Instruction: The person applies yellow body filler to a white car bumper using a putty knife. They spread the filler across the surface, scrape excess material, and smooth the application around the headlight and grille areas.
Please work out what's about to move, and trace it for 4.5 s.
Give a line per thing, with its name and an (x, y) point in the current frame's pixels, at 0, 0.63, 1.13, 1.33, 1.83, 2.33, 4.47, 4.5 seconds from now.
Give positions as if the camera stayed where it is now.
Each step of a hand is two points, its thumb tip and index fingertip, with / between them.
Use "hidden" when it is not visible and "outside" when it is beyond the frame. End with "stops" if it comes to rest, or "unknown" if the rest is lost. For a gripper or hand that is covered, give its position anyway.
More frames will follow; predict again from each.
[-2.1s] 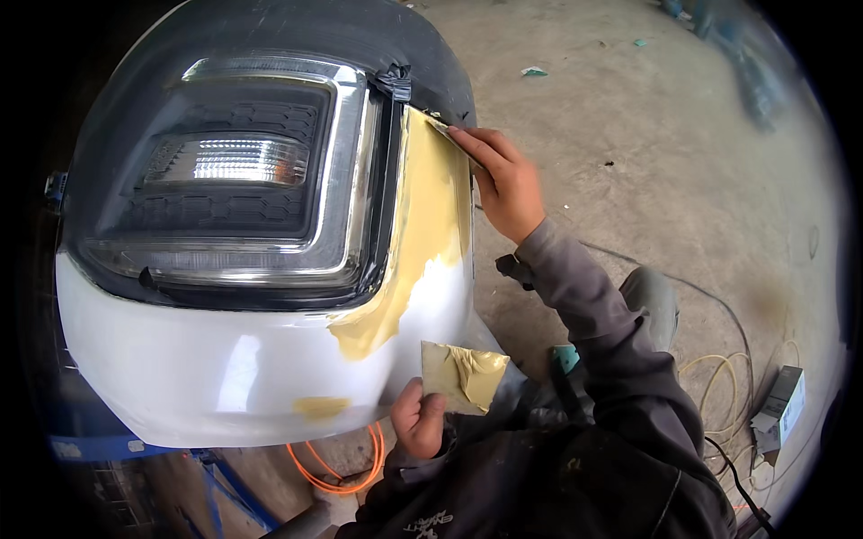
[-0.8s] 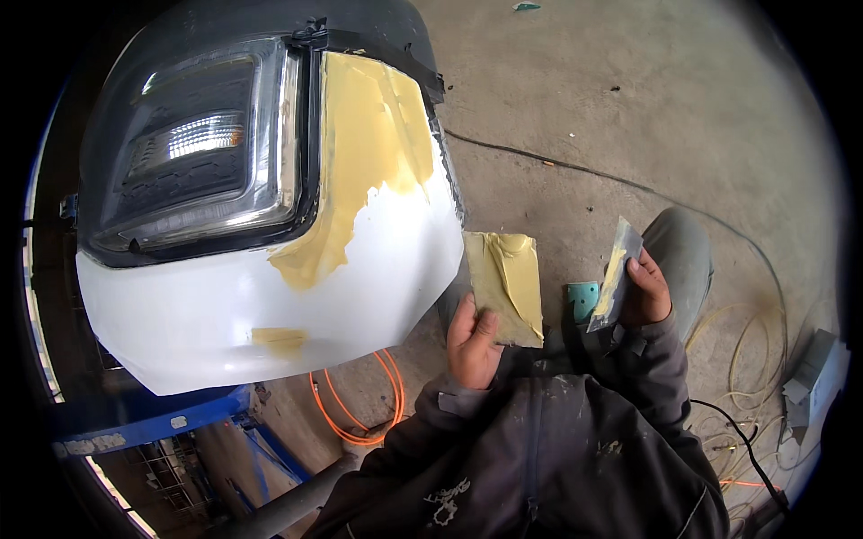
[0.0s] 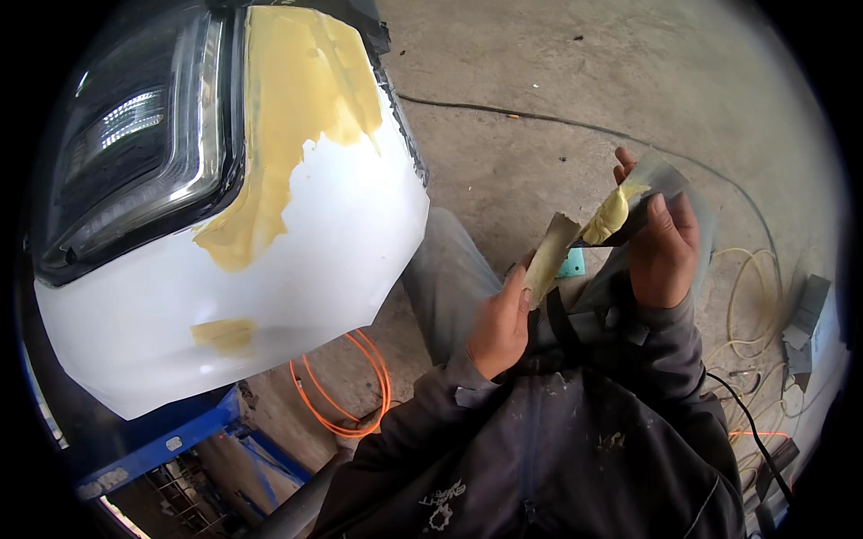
yellow-stained filler palette: (550, 257) (495, 237) (450, 259) (431, 317) (373, 384) (360, 385) (473, 283) (469, 283)
dark metal putty knife: (631, 202) (564, 216) (549, 226) (513, 224) (439, 232) (426, 261) (524, 302) (527, 291)
left hand: (525, 295)/(520, 265) (467, 268)/(478, 260) (437, 287)/(436, 265) (411, 335)/(409, 317) (384, 404)/(361, 383) (370, 390)/(354, 375) (456, 296)/(477, 288) (453, 298)/(474, 290)
right hand: (663, 193)/(649, 161) (589, 252)/(572, 222) (561, 214)/(551, 205) (525, 214)/(517, 203) (444, 241)/(446, 220) (434, 284)/(429, 260) (513, 282)/(499, 264) (518, 276)/(502, 259)

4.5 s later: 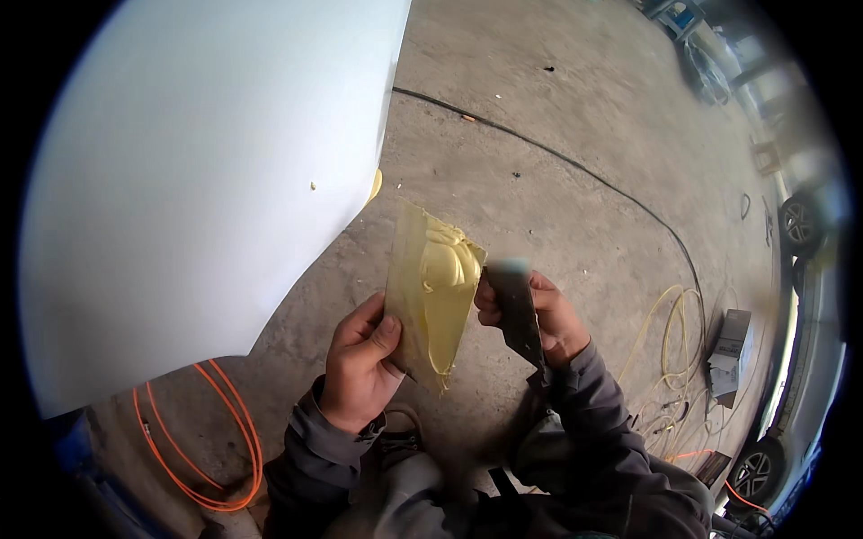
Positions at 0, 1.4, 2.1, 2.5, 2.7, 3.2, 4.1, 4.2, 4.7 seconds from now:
yellow-stained filler palette: (431, 294) (407, 393) (449, 314) (439, 308) (434, 314) (431, 319) (459, 309) (464, 318) (455, 312)
dark metal putty knife: (516, 313) (450, 304) (560, 256) (493, 267) (553, 256) (529, 257) (533, 308) (529, 307) (588, 276)
left hand: (402, 319)/(434, 308) (410, 358)/(424, 390) (411, 334)/(411, 343) (396, 334)/(397, 325) (398, 331)/(394, 347) (397, 335)/(398, 342) (469, 364)/(461, 316) (471, 370)/(465, 326) (445, 347)/(444, 323)
right hand: (511, 286)/(470, 265) (474, 273)/(449, 267) (601, 282)/(585, 240) (513, 287)/(502, 257) (577, 276)/(559, 229) (553, 279)/(536, 231) (553, 293)/(543, 279) (551, 289)/(540, 275) (613, 276)/(605, 246)

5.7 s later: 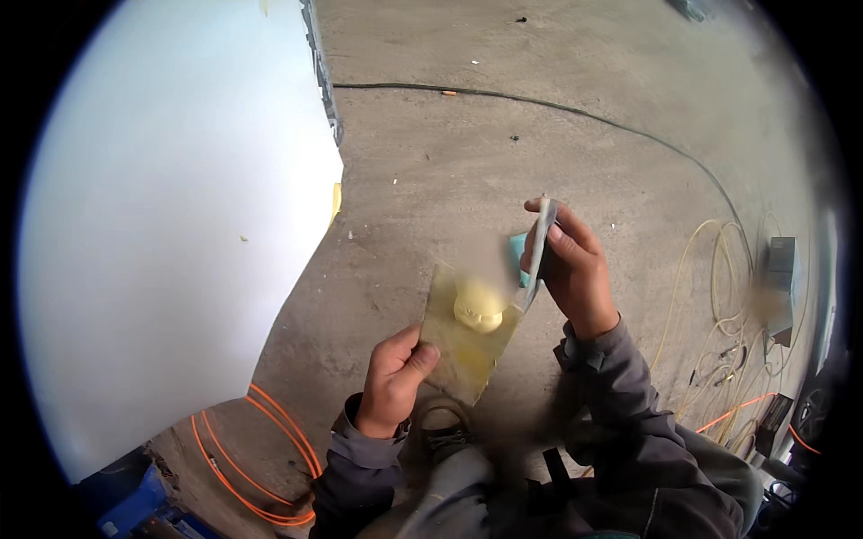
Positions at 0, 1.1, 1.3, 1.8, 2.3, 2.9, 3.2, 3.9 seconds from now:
yellow-stained filler palette: (468, 331) (354, 347) (347, 345) (340, 342) (310, 367) (280, 373) stops
dark metal putty knife: (538, 251) (414, 403) (404, 509) (411, 525) (418, 271) (339, 229) (348, 210) (367, 221)
left hand: (445, 346)/(463, 335) (347, 359)/(357, 347) (335, 355)/(345, 341) (330, 356)/(337, 339) (305, 382)/(304, 364) (279, 385)/(275, 365) stops
right hand: (544, 234)/(516, 210) (412, 374)/(398, 384) (395, 484)/(400, 490) (449, 501)/(421, 509) (435, 275)/(419, 257) (382, 266)/(354, 226) (393, 260)/(370, 215) (394, 261)/(368, 217)

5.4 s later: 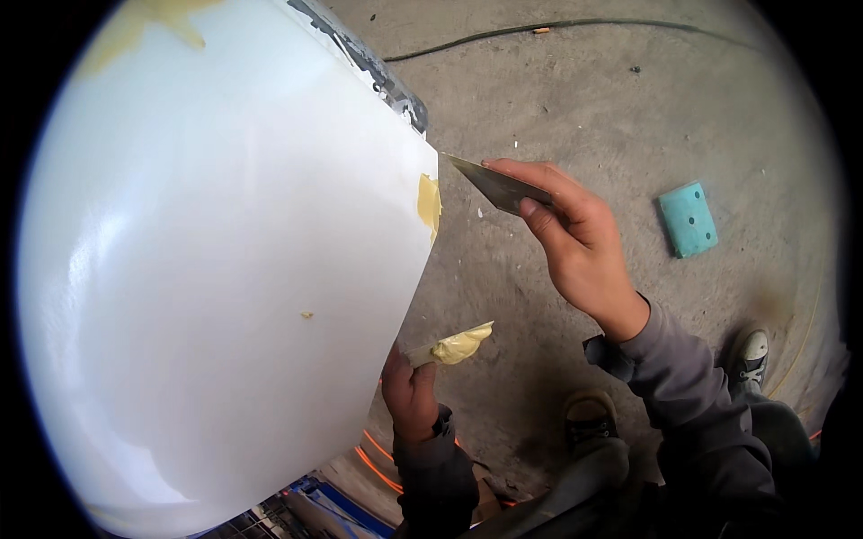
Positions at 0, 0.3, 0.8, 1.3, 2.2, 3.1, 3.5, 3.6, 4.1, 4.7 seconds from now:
yellow-stained filler palette: (448, 346) (447, 409) (438, 415) (438, 420) (462, 400) (520, 455) (507, 433) (516, 421) (567, 400) (568, 368)
dark metal putty knife: (499, 186) (467, 204) (481, 192) (455, 204) (538, 311) (427, 272) (503, 467) (518, 420) (649, 365) (664, 237)
left hand: (429, 362)/(426, 345) (424, 396)/(426, 375) (422, 419)/(422, 386) (414, 432)/(427, 391) (447, 397)/(448, 382) (497, 458)/(514, 452) (480, 453)/(489, 431) (486, 440)/(495, 419) (539, 434)/(563, 413) (522, 383)/(530, 370)
right hand: (530, 208)/(497, 174) (515, 226)/(466, 193) (532, 226)/(484, 189) (517, 252)/(468, 212) (570, 334)/(547, 298) (508, 300)/(476, 277) (536, 458)/(502, 463) (568, 411)/(549, 407) (629, 309)/(610, 293) (706, 194)/(692, 179)

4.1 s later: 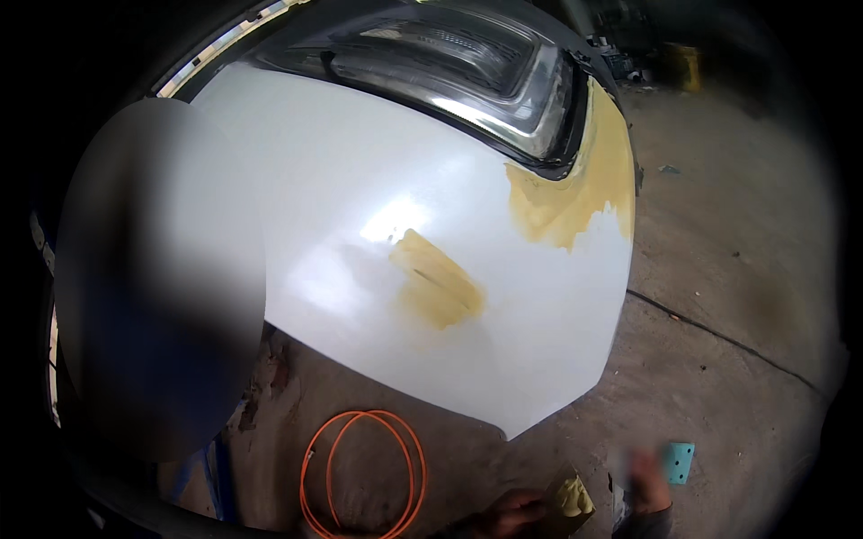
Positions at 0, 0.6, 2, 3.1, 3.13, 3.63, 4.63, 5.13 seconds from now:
yellow-stained filler palette: (568, 501) (563, 497) (37, 238) (98, 213) (100, 213) (118, 237) (163, 210) (200, 182)
dark metal putty knife: (620, 500) (657, 445) hidden (94, 189) (97, 190) (153, 181) (186, 176) (189, 167)
left hand: (540, 514)/(557, 511) (536, 489)/(543, 486) unknown
right hand: (627, 463)/(620, 456) (688, 433)/(685, 426) unknown

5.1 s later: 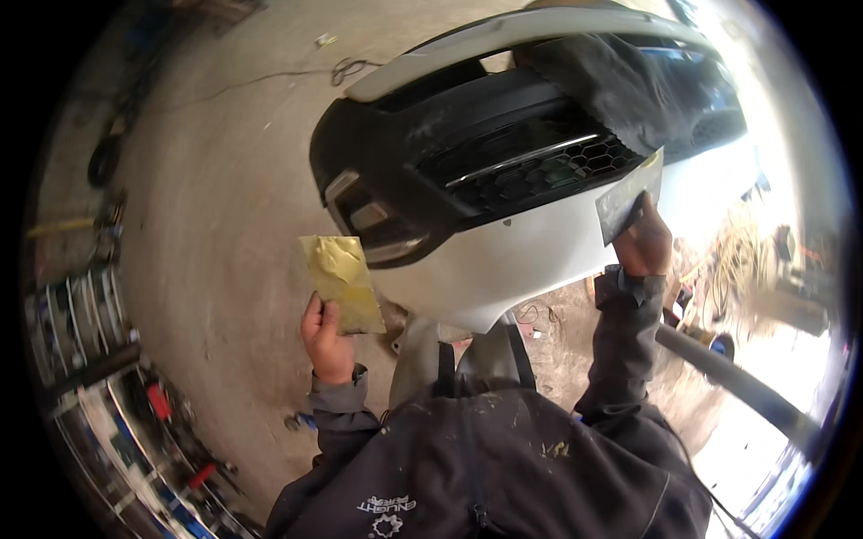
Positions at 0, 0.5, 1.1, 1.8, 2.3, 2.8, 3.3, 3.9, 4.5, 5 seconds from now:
yellow-stained filler palette: (341, 284) (437, 130) (444, 135) (444, 131) (444, 133) (443, 133) (445, 133) (470, 302) (387, 289) (394, 293)
dark metal putty knife: (628, 197) (542, 248) (540, 235) (542, 243) (541, 242) (538, 240) (538, 237) (498, 307) (532, 228) (539, 225)
left hand: (329, 301)/(335, 280) (410, 144)/(423, 131) (415, 144)/(427, 125) (415, 145)/(425, 121) (415, 143)/(427, 121) (414, 143)/(425, 119) (418, 144)/(430, 123) (444, 290)/(452, 290) (366, 296)/(373, 288) (371, 298)/(382, 285)
right hand: (651, 199)/(636, 179) (532, 275)/(506, 258) (523, 260)/(502, 241) (522, 263)/(503, 248) (517, 263)/(501, 247) (516, 260)/(498, 245) (518, 259)/(498, 244) (510, 328)/(499, 282) (526, 251)/(505, 229) (535, 245)/(514, 223)

